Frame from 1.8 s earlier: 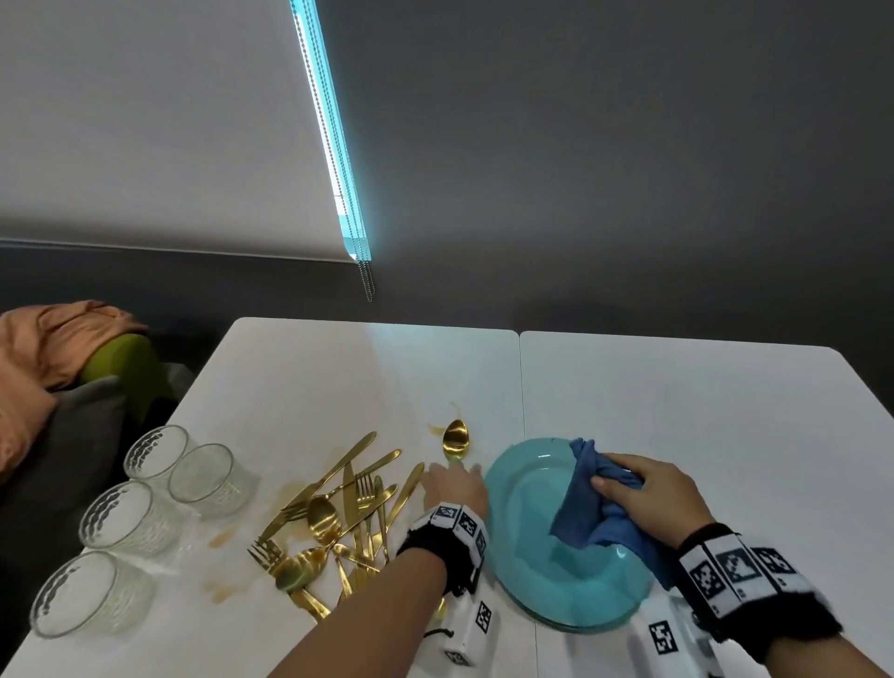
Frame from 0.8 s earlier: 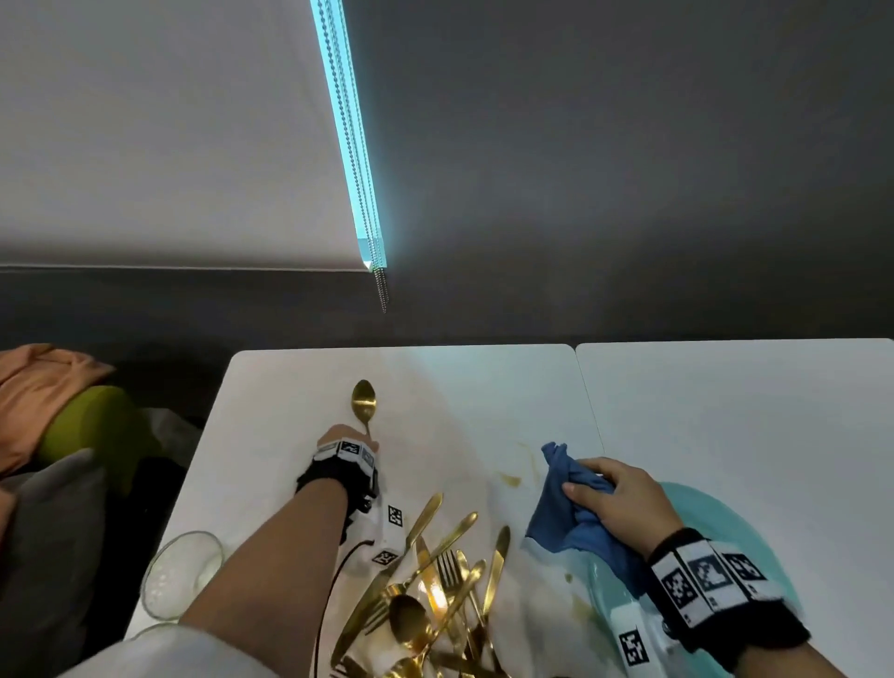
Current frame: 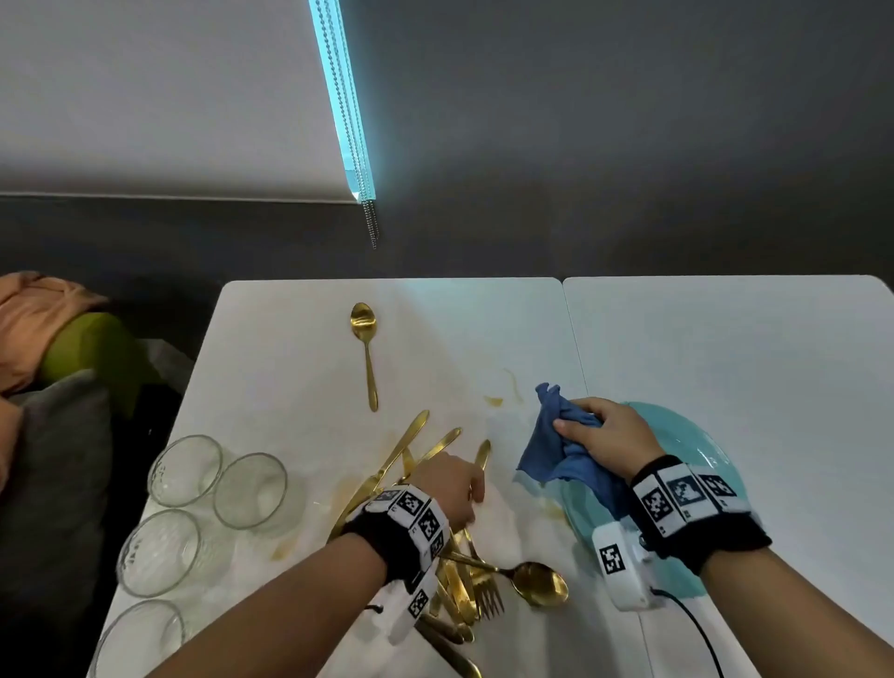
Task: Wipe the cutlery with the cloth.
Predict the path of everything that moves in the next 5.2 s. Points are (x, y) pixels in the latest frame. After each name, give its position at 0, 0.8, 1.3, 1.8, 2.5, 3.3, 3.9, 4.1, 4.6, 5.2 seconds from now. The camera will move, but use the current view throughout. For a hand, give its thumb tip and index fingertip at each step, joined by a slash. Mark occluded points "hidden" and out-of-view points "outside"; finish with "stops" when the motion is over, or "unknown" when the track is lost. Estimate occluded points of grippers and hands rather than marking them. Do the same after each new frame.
blue cloth: (556, 446) (585, 501) (531, 494) (513, 458) (542, 437) (573, 394) (561, 420) (544, 429) (599, 350) (563, 379)
gold fork: (472, 562) (471, 511) (425, 459) (489, 449) (520, 401) (566, 367) (546, 351) (533, 357) (531, 370) (539, 406)
left hand: (470, 514)/(477, 496) (454, 478)/(462, 470) (407, 447)/(410, 443) (478, 459)/(479, 464) (512, 412)/(517, 418) (543, 447)/(564, 446) (531, 362)/(543, 357) (533, 355)/(537, 365) (530, 348)/(534, 360) (541, 387)/(550, 401)
right hand: (554, 421)/(556, 413) (582, 476)/(584, 462) (531, 466)/(531, 463) (487, 407)/(498, 435) (517, 382)/(519, 413) (555, 335)/(564, 369) (529, 385)/(544, 403) (511, 397)/(539, 421) (611, 330)/(599, 332) (539, 342)/(550, 362)

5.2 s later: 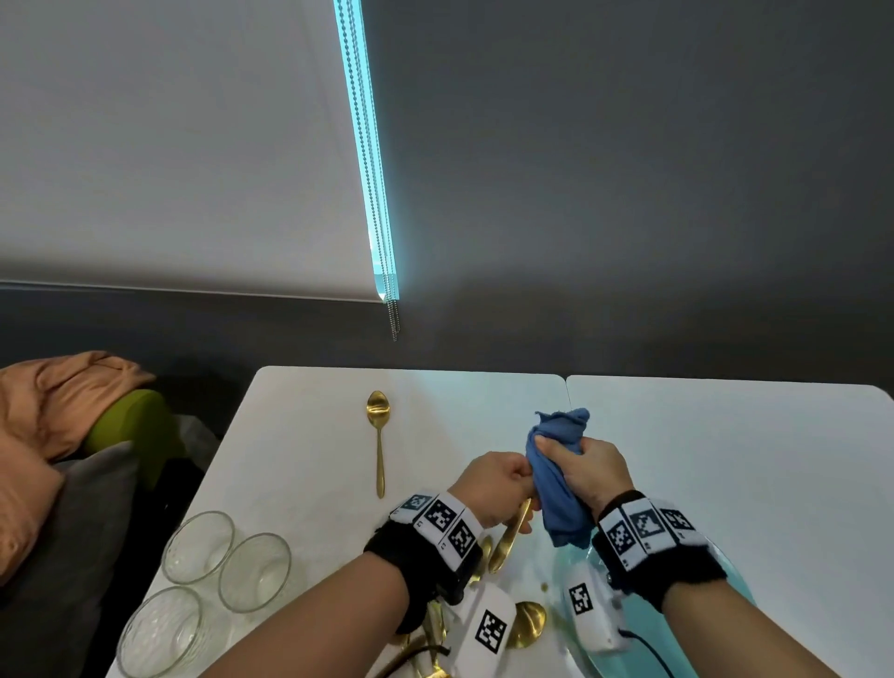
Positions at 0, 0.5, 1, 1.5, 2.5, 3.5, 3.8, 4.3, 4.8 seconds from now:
blue cloth: (557, 475) (547, 470) (529, 471) (574, 449) (574, 534) (568, 544) (572, 554) (606, 547) (603, 513)
gold fork: (529, 500) (513, 510) (507, 492) (433, 453) (378, 456) stops
gold spoon: (514, 629) (514, 629) (514, 629) (514, 629) (480, 647) (536, 596) (539, 626) (554, 591) (572, 550)
left hand: (534, 482)/(542, 496) (520, 498)/(522, 505) (512, 478)/(516, 481) (431, 446)/(441, 452) (495, 659)/(476, 631) (532, 543)/(538, 564) (537, 561)/(541, 588) (550, 565)/(555, 581) (524, 569)/(536, 588)
right hand: (534, 438)/(545, 458) (530, 448)/(539, 456) (508, 443)/(507, 460) (552, 423)/(564, 442) (577, 475)/(566, 507) (542, 521)/(546, 511) (543, 502)/(557, 515) (575, 516)/(591, 517) (586, 468)/(594, 484)

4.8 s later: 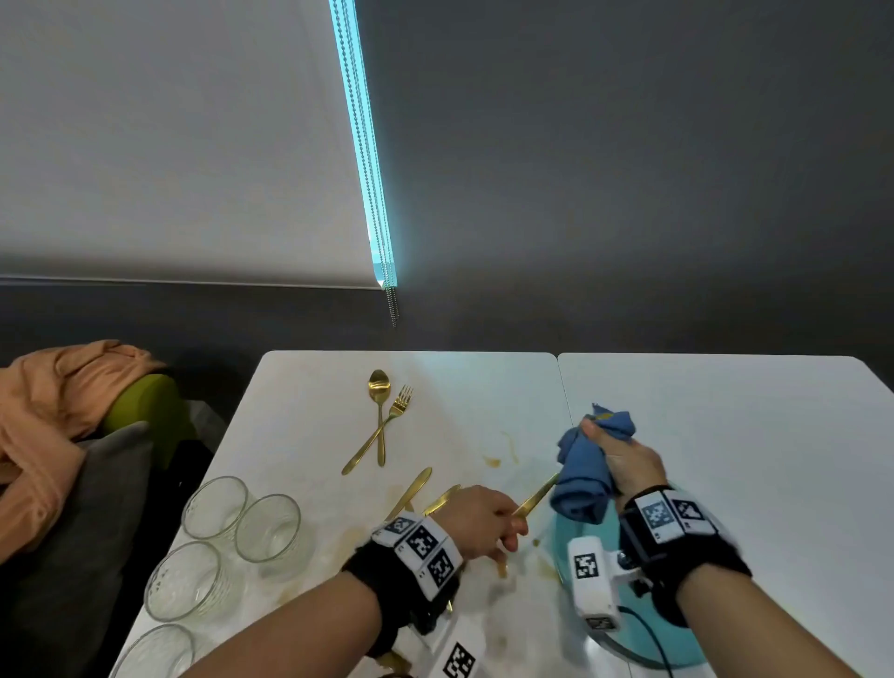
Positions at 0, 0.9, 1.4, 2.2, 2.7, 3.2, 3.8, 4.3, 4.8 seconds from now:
blue cloth: (587, 467) (511, 503) (536, 487) (529, 516) (531, 552) (546, 510) (531, 493) (527, 456) (503, 494)
gold spoon: (552, 484) (492, 444) (376, 411) (367, 423) stops
gold fork: (424, 529) (424, 529) (424, 529) (428, 546) (449, 544) (504, 550) (508, 484) (513, 431) (480, 430)
left hand: (514, 516)/(525, 532) (489, 452)/(488, 451) (371, 418)/(372, 418) (453, 552)/(432, 565) (459, 541)/(454, 549) (512, 533)/(512, 541) (505, 474)/(512, 484) (500, 498)/(509, 502) (480, 435)/(482, 442)
right hand: (570, 427)/(579, 443) (476, 486)/(492, 483) (507, 469)/(529, 469) (509, 477)/(521, 494) (518, 504)/(519, 522) (515, 494)/(528, 490) (510, 450)/(506, 460) (508, 423)/(506, 434) (477, 470)/(487, 468)

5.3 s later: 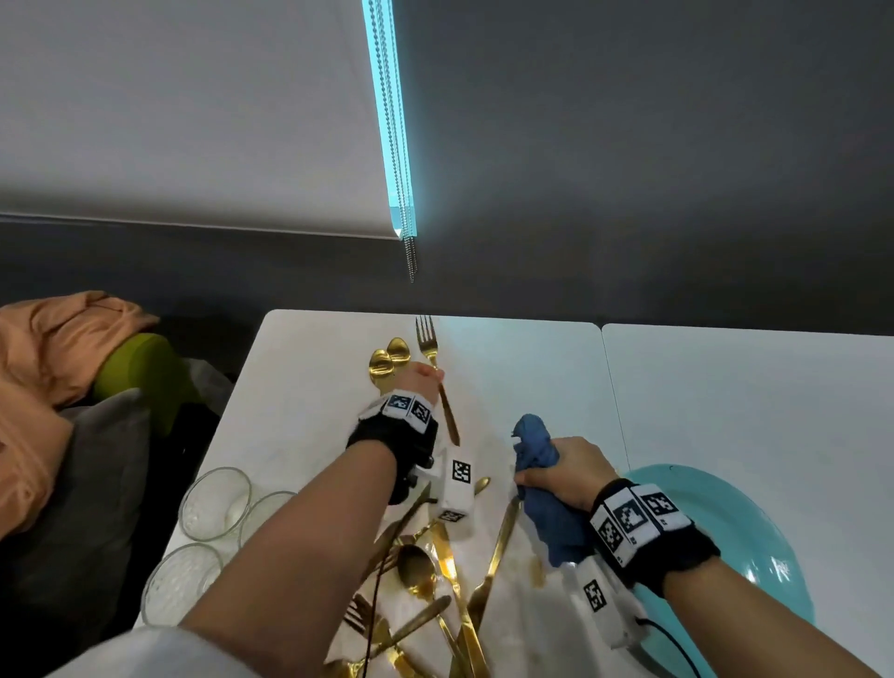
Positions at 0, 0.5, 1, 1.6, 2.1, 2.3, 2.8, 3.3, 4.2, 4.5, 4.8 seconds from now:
blue cloth: (546, 492) (598, 494) (588, 549) (576, 612) (539, 599) (540, 614) (584, 573) (614, 466) (543, 519) (515, 524) (547, 519)
gold fork: (439, 380) (388, 391) (378, 402) stops
gold spoon: (391, 639) (391, 639) (410, 638) (433, 626) (512, 554) (521, 550) (533, 532) (567, 501) (532, 455) (475, 428) (391, 386)
left hand: (437, 370)/(437, 373) (404, 391)/(398, 397) (444, 617)/(420, 590) (443, 558)/(434, 547) (506, 485)/(489, 492) (515, 487)/(505, 498) (506, 471)/(483, 417) (497, 512)/(506, 526) (512, 454)/(518, 455) (461, 399)/(461, 403) (397, 393)/(393, 399)
right hand: (514, 472)/(528, 469) (565, 475)/(578, 475) (553, 518)/(568, 522) (548, 543)/(547, 573) (507, 606)/(521, 564) (500, 585)/(530, 576) (552, 564)/(562, 538) (602, 440)/(620, 443) (514, 497)/(527, 497) (480, 506)/(495, 500) (516, 512)/(546, 483)

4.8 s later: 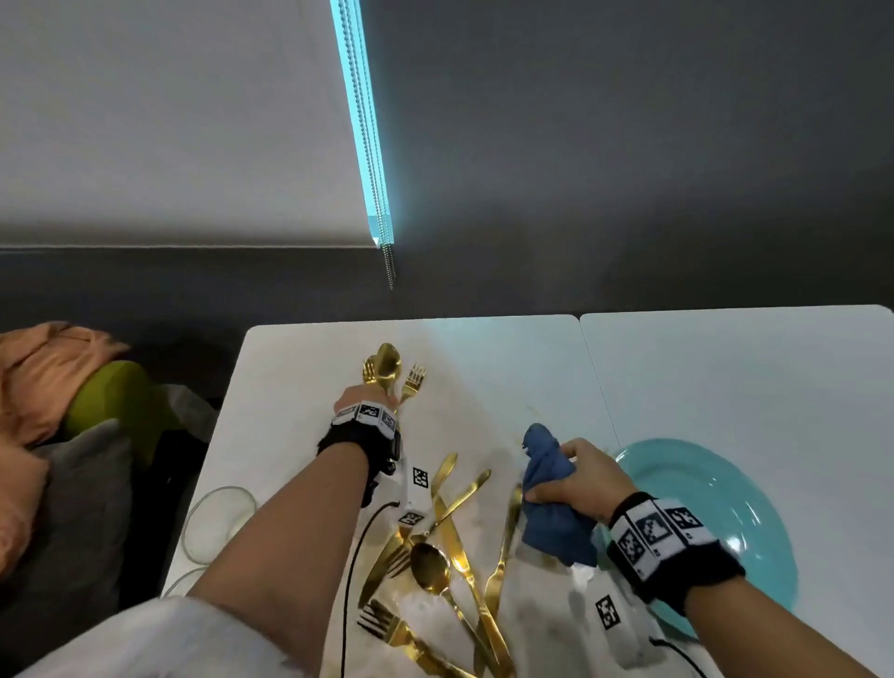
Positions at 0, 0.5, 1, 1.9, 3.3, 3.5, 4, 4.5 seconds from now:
blue cloth: (553, 499) (599, 516) (613, 553) (590, 572) (567, 535) (563, 526) (518, 515) (574, 510)
gold spoon: (387, 389) (381, 401) (378, 417) stops
gold spoon: (453, 604) (453, 604) (454, 608) (584, 613) (583, 501) (571, 478) (480, 437) (391, 399)
left hand: (392, 396)/(388, 403) (416, 425)/(407, 432) (468, 605)/(449, 617) (546, 614)/(580, 633) (534, 560)/(534, 558) (523, 518)/(517, 508) (474, 444)/(476, 446) (396, 417)/(376, 411)
right hand: (524, 496)/(548, 465) (594, 475)/(591, 486) (606, 501)/(592, 511) (572, 546)/(579, 539) (547, 510)/(549, 508) (542, 508)/(537, 500) (490, 509)/(502, 497) (558, 499)/(567, 490)

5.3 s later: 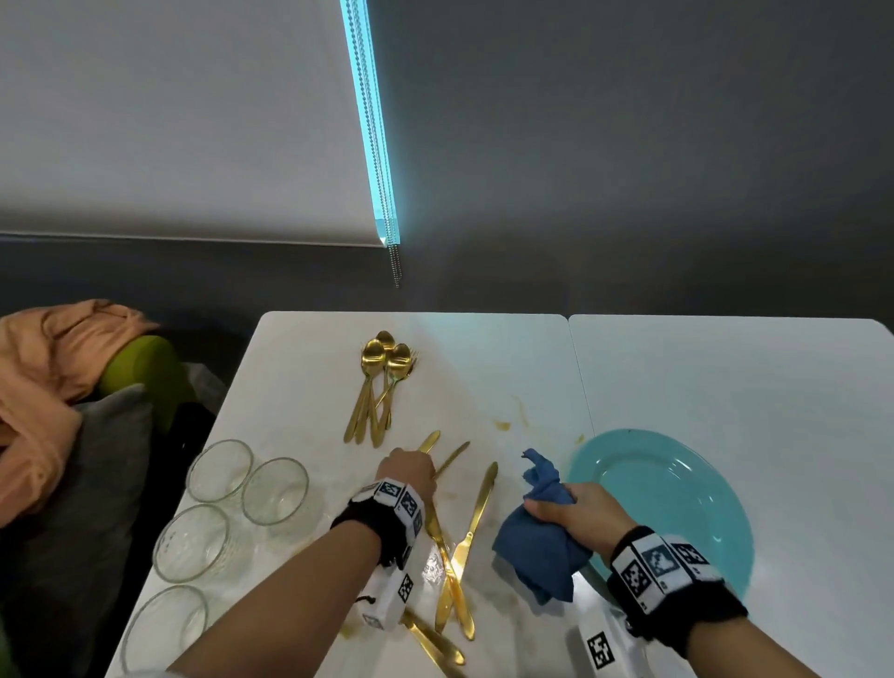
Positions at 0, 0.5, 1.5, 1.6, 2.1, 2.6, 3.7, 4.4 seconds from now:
blue cloth: (539, 531) (535, 540) (601, 423) (600, 433) (541, 457) (537, 471) (543, 468) (541, 528)
gold fork: (433, 475) (520, 447) (508, 445) (496, 428) (549, 426) (529, 420) (374, 367) (371, 395)
left hand: (431, 475)/(429, 473) (523, 450)/(523, 452) (463, 464)/(478, 481) (459, 461)/(469, 473) (517, 485)/(536, 489) (515, 492)/(510, 496) (372, 380)/(374, 388) (441, 560)/(437, 559)
right hand: (524, 501)/(531, 512) (506, 503)/(527, 518) (600, 401)/(608, 408) (598, 403)/(603, 415) (528, 419)/(534, 432) (514, 443)/(522, 450) (519, 450)/(534, 452) (509, 510)/(527, 511)

